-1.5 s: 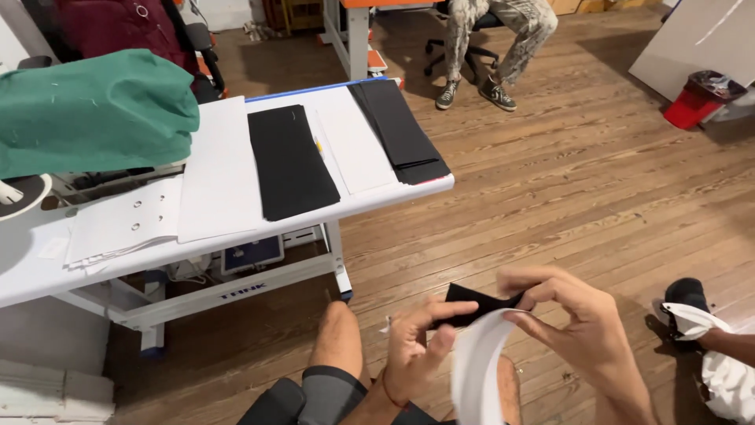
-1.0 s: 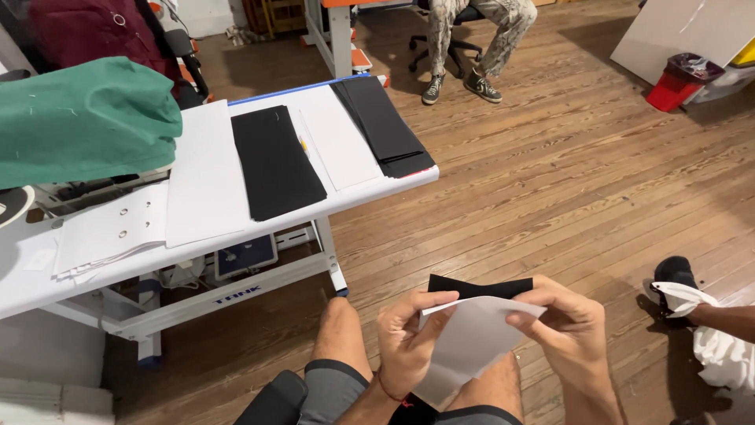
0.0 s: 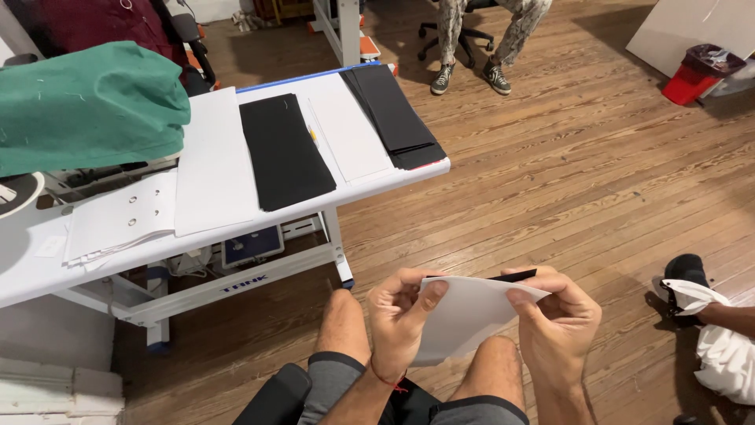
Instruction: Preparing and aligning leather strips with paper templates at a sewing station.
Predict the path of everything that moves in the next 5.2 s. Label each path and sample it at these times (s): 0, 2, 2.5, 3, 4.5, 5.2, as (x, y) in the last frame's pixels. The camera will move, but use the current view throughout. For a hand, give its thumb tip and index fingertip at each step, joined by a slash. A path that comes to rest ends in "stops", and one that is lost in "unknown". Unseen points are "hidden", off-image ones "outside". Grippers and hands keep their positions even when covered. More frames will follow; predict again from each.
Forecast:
layered white and black strips: (472, 313) (474, 312) (481, 328) (482, 337) (488, 329) (484, 327)
left hand: (443, 286)/(442, 281) (440, 283)/(446, 281) (443, 296)/(449, 292) (450, 301)/(455, 297) stops

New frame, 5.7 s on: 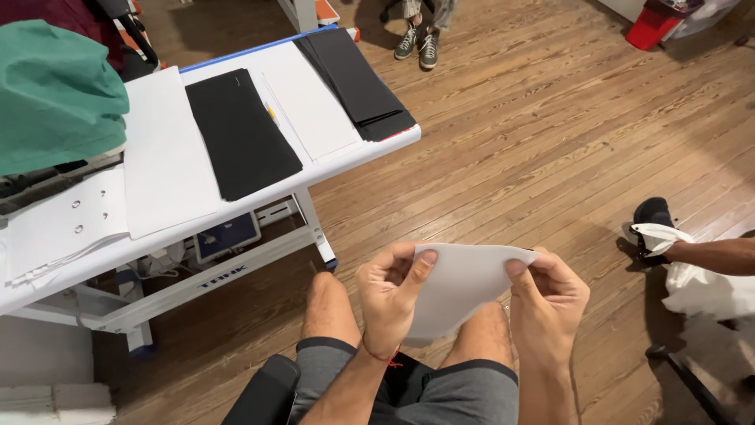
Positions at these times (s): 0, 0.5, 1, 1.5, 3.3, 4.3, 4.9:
layered white and black strips: (460, 283) (457, 280) (458, 278) (463, 282) (450, 301) (455, 310) (461, 316)
left hand: (431, 256)/(433, 253) (429, 251)/(429, 249) (427, 251)/(430, 246) (438, 259)/(436, 242) (409, 268)/(412, 261) (416, 269)/(419, 263) (421, 272)/(423, 264)

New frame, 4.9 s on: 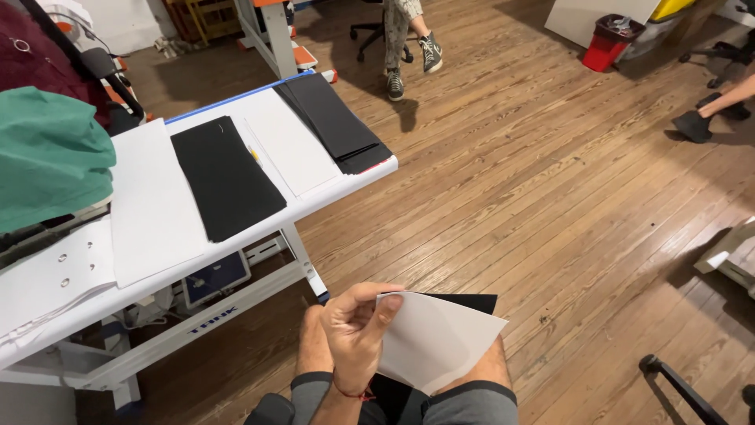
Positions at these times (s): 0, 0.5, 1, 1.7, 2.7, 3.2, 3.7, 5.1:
layered white and black strips: (439, 338) (457, 346) (499, 373) outside outside outside outside outside
left hand: (397, 298)/(400, 290) (423, 312)/(425, 303) (474, 334)/(477, 326) outside unknown

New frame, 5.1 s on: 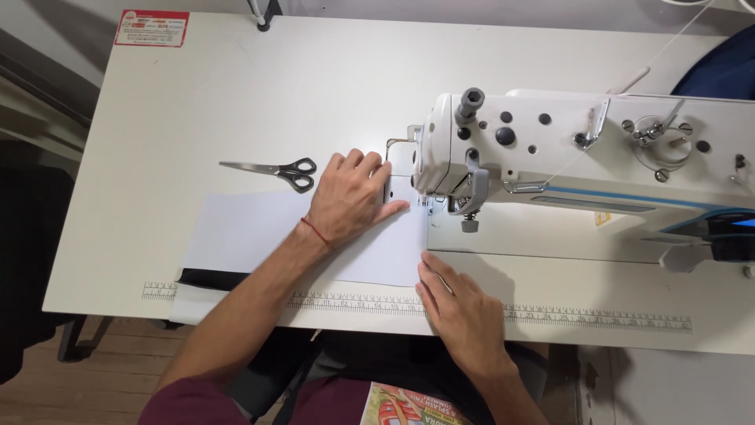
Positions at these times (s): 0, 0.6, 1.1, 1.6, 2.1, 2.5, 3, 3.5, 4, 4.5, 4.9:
left hand: (409, 207)/(384, 170) (420, 227)/(415, 185) (421, 219)/(411, 189) (422, 216)/(414, 187) (420, 218)/(419, 185) (421, 255)/(423, 218) (419, 260)/(421, 216) (419, 259)/(420, 214) stops
right hand: (421, 283)/(421, 269) (422, 281)/(422, 264) (423, 277)/(423, 259) (424, 274)/(423, 255) (423, 277)/(423, 256) (424, 281)/(427, 260) (610, 274)/(673, 261) (614, 275)/(671, 262) (616, 275)/(638, 259) (616, 277)/(664, 262) (464, 286)/(464, 269)

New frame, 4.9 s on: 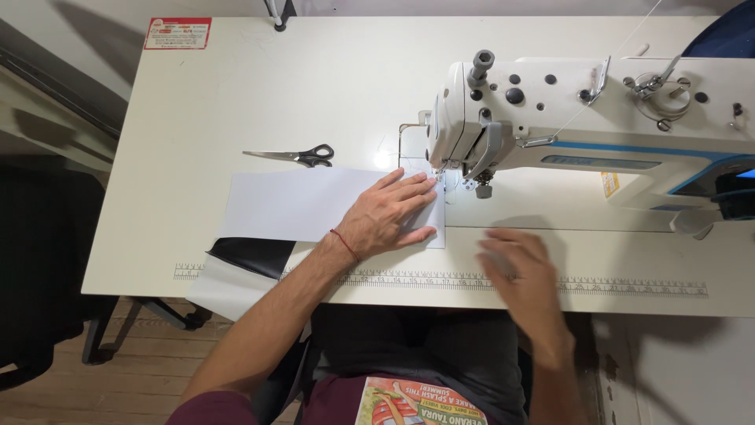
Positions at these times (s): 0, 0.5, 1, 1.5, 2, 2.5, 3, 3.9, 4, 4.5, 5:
layered white and black strips: (323, 214) (324, 211) (323, 204) (324, 196) (327, 189) (328, 178) (326, 166) (322, 154) (322, 154) (323, 152) (314, 162)
left hand: (436, 230)/(439, 193) (438, 233)/(436, 194) (438, 233)/(434, 192) (440, 223)/(436, 183) (442, 211)/(432, 176) (439, 201)/(439, 162) (437, 190)/(432, 155) (435, 173)/(415, 147) (432, 172)/(414, 146) (434, 171)/(422, 141) (440, 169)/(448, 134)
right hand: (485, 256)/(484, 240) (449, 263)/(443, 248) (449, 258)/(444, 246) (450, 251)/(447, 237) (449, 237)/(449, 225) (447, 225)/(453, 221) (514, 224)/(522, 197) (630, 235)/(681, 212) (631, 236)/(676, 216) (631, 242)/(692, 222) (328, 185)/(326, 180)

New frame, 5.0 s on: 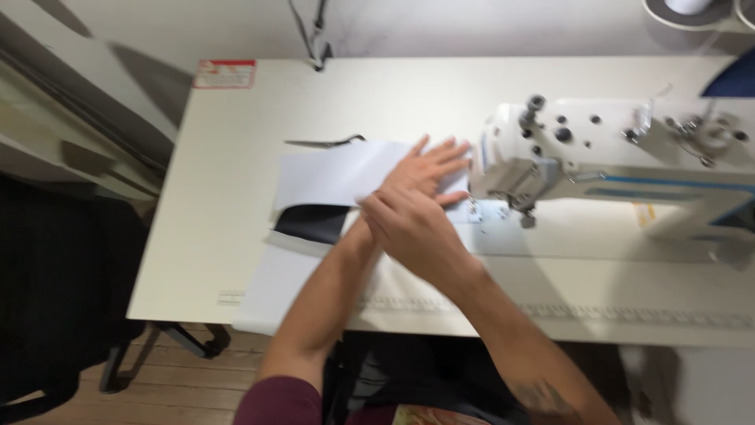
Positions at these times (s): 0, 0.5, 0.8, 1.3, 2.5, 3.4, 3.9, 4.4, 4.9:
layered white and black strips: (348, 189) (342, 213) (335, 213) (332, 202) (330, 276) (318, 277) (316, 284) (316, 284) (306, 279)
black-handled scissors: (332, 144) (337, 142) (333, 148) (389, 224) (397, 220) (326, 189) (323, 195) (321, 194) (353, 147)
left hand: (467, 196)/(475, 163) (474, 198)/(475, 163) (465, 193)/(470, 164) (454, 181)/(456, 152) (328, 185)/(328, 177) (308, 166)/(311, 170) (245, 68)/(256, 47) (266, 292)/(241, 285) (273, 324)/(263, 315)
right hand: (368, 210)/(367, 205) (360, 140)/(355, 141) (356, 140)/(348, 136) (390, 242)/(377, 220) (397, 231)/(387, 233) (323, 199)/(316, 205) (319, 213)/(312, 210) (321, 210)/(317, 202) (355, 166)/(355, 146)

